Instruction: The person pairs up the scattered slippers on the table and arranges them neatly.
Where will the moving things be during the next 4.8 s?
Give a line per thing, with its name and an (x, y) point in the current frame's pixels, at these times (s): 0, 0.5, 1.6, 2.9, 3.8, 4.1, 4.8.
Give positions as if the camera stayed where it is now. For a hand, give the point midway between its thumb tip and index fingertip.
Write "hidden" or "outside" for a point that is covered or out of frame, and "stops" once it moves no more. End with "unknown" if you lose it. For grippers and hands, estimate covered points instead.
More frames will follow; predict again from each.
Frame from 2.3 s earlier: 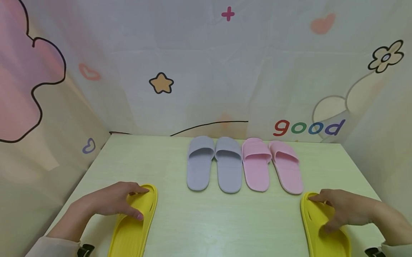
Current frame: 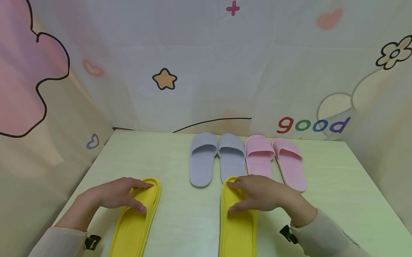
yellow slipper: (238, 218) (216, 216) (174, 216) (170, 218) stops
left hand: (156, 193) (156, 194) (157, 193) (158, 190) (152, 216) (151, 225) (148, 227)
right hand: (228, 193) (209, 191) (167, 193) (163, 192) (161, 212) (158, 228) (158, 234)

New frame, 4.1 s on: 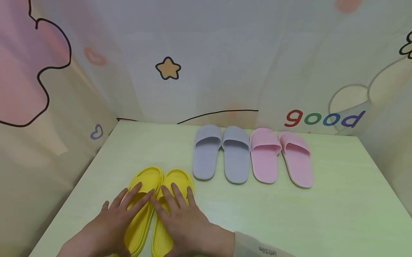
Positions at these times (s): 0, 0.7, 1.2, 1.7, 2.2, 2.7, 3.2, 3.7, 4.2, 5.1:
yellow slipper: (140, 209) (140, 210) (139, 205) (139, 199) (140, 192) (140, 184) (141, 177) (143, 170) (146, 165) (147, 158)
yellow slipper: (173, 213) (172, 213) (171, 209) (170, 205) (168, 198) (168, 191) (169, 182) (170, 175) (172, 168) (175, 159)
left hand: (154, 218) (151, 219) (150, 214) (150, 207) (149, 199) (150, 190) (152, 182) (154, 175) (156, 169) (159, 161)

